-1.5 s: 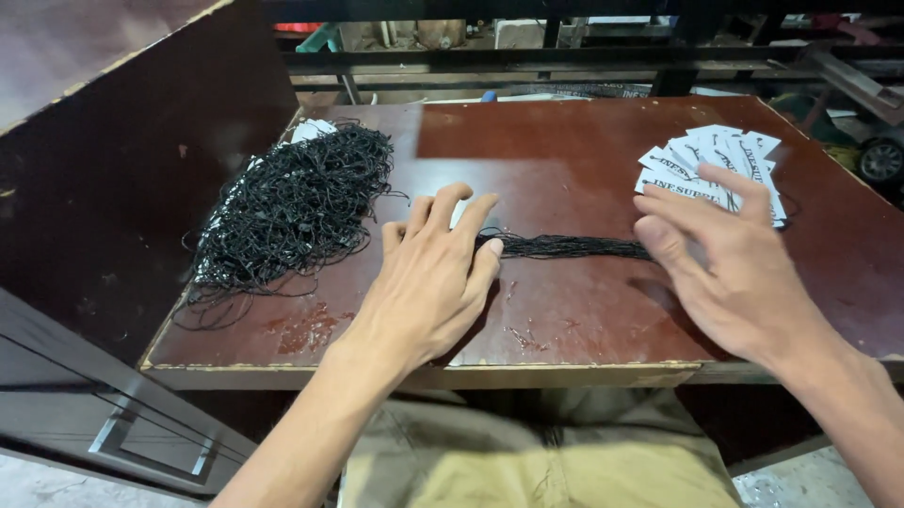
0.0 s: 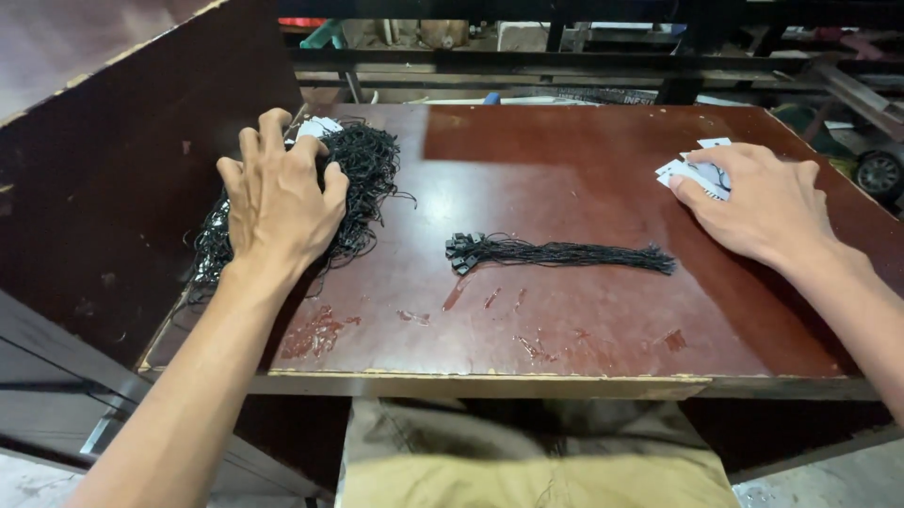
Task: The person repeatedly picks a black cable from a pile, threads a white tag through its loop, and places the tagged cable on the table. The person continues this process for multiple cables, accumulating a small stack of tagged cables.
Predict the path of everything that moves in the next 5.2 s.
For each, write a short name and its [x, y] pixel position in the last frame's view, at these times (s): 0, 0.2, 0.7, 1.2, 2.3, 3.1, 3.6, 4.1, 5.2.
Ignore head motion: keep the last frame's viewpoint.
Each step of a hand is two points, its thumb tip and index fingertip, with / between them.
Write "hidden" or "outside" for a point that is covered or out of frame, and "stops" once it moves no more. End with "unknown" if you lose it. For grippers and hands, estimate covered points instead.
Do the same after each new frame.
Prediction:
fanned stack of white tags with cords: [702, 172] [712, 172] [749, 181] [792, 201] stops
white printed hang tag: hidden hidden hidden hidden hidden hidden [314, 122] [306, 107] [311, 143]
left hand: [330, 167]/[317, 165] [332, 166]/[316, 162] [331, 168]/[313, 171] [325, 167]/[311, 166] [325, 128]/[328, 136] [314, 135]/[319, 127] [292, 94]/[291, 104] [324, 124]/[299, 106] [287, 154]/[284, 133]
right hand: [676, 179]/[693, 157] [683, 176]/[717, 152] [699, 168]/[700, 160] [694, 138]/[718, 116] [648, 159]/[634, 180] [654, 160]/[640, 171] [646, 171]/[630, 179] [639, 173]/[629, 185] [648, 173]/[635, 189]

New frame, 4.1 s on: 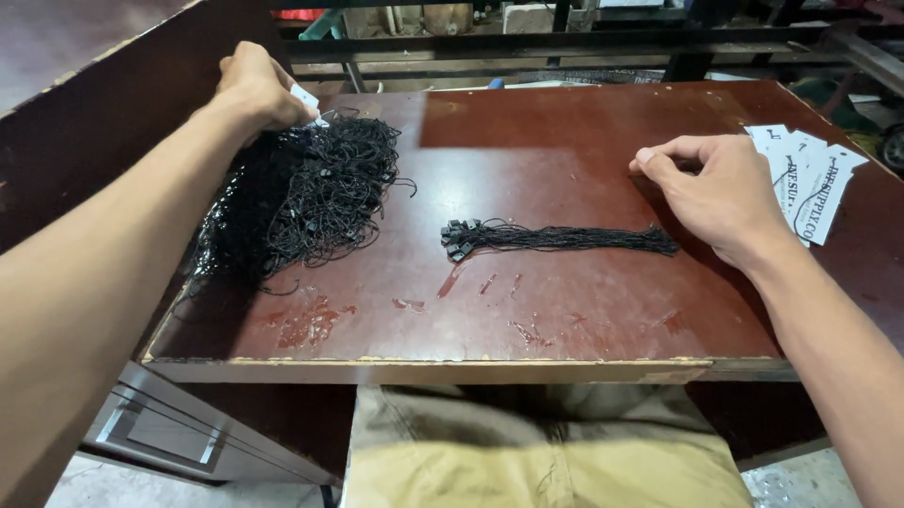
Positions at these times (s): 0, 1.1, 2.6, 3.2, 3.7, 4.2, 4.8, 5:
tangled pile of black cords: [307, 198] [307, 198] [349, 188] [349, 209] [349, 209] [349, 209] [333, 202] [324, 206]
white printed hang tag: [304, 100] [305, 137] [323, 62] [316, 128] [293, 167] [303, 149] [316, 182] [315, 176]
left hand: [322, 118]/[297, 99] [282, 148]/[277, 127] [306, 90]/[295, 84] [302, 142]/[298, 155] [282, 193]/[294, 188] [287, 179]/[284, 159] [294, 229]/[300, 206] [299, 223]/[301, 193]
right hand: [642, 155]/[632, 167] [652, 154]/[638, 172] [644, 158]/[636, 170] [645, 159]/[634, 171] [646, 157]/[635, 167] [647, 158]/[635, 170] [375, 221]/[384, 183] [341, 194]/[357, 166]

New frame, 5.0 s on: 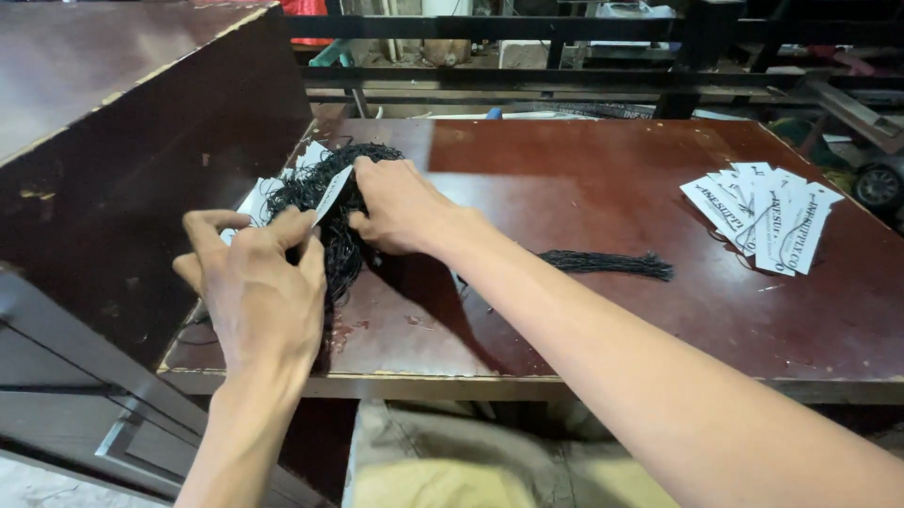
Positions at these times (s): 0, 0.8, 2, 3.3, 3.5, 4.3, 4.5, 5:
tangled pile of black cords: [336, 226] [343, 214] [343, 214] [364, 193] [370, 193] [318, 208] [323, 201] [323, 201]
white printed hang tag: [329, 198] [258, 170] [289, 186] hidden hidden hidden hidden hidden
white printed hang tag: hidden [357, 140] [639, 154] [640, 167] [639, 170] [632, 169] [634, 168] [624, 163]
left hand: [311, 242]/[314, 213] [218, 207]/[232, 158] [321, 250]/[267, 219] [340, 224]/[341, 168] [337, 181]/[301, 139] [423, 195]/[424, 174] [439, 200]/[433, 177] [412, 173]/[401, 169]
right hand: [349, 214]/[365, 188] [383, 140]/[368, 141] [631, 167]/[631, 178] [631, 179]/[629, 191] [630, 181]/[629, 192] [626, 186]/[623, 190] [626, 184]/[621, 188] [615, 179]/[614, 187]

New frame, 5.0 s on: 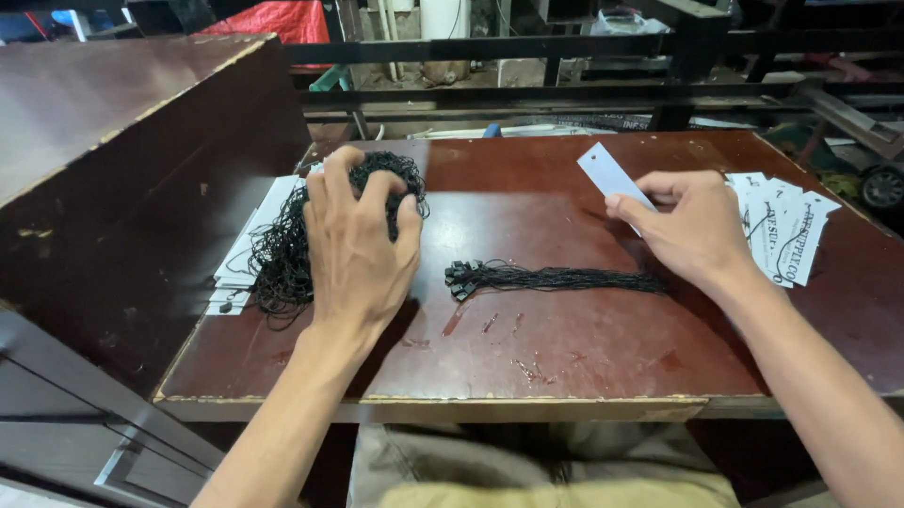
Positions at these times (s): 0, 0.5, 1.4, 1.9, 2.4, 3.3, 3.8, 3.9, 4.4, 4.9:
white printed hang tag: [616, 183] [531, 181] [416, 204] [421, 225] [423, 222] [425, 220] [434, 224] [434, 223] [471, 218] [462, 221]
single black cord: hidden hidden hidden hidden hidden [616, 257] [574, 237] [573, 240] [574, 219] [566, 236]
left hand: [405, 201]/[395, 197] [509, 175]/[504, 179] [421, 207]/[432, 190] [427, 224]/[438, 218] [427, 226]/[441, 220] [442, 218]/[428, 178] [446, 224]/[431, 145] [448, 222]/[436, 148] [506, 223]/[479, 196] [488, 200]/[485, 197]
right hand: [607, 200]/[607, 207] [531, 194]/[526, 200] [657, 257]/[640, 267] [643, 266]/[636, 276] [657, 270]/[643, 277] [659, 246]/[658, 257] [626, 195]/[652, 221] [627, 195]/[643, 213] [571, 175]/[591, 188] [534, 195]/[546, 180]

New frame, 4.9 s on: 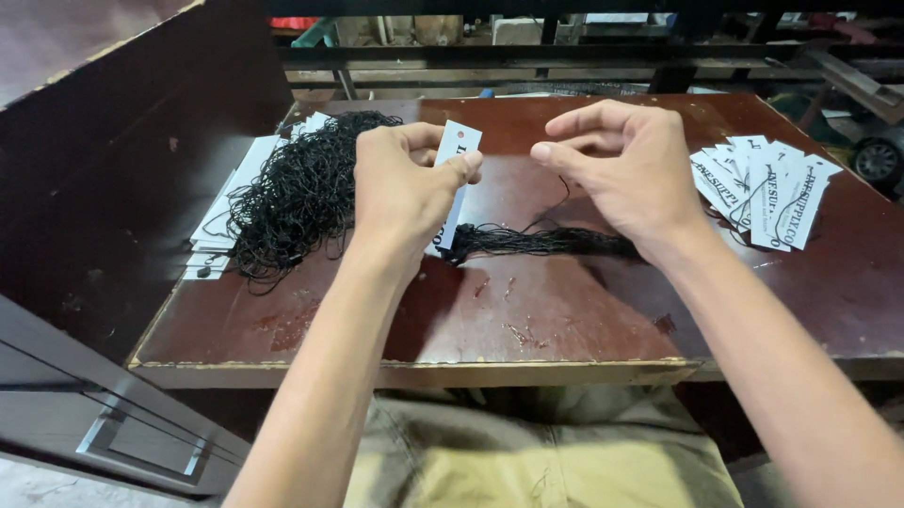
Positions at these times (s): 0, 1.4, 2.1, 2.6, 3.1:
white printed hang tag: [452, 181] [485, 213] [505, 213] [511, 208] [513, 211]
left hand: [480, 157]/[476, 155] [483, 171]/[481, 151] [507, 177]/[505, 163] [509, 181]/[512, 173] [517, 180]/[518, 166]
right hand: [529, 152]/[542, 137] [514, 187]/[520, 195] [529, 179]/[531, 177] [533, 179]/[533, 180] [544, 167]/[537, 169]

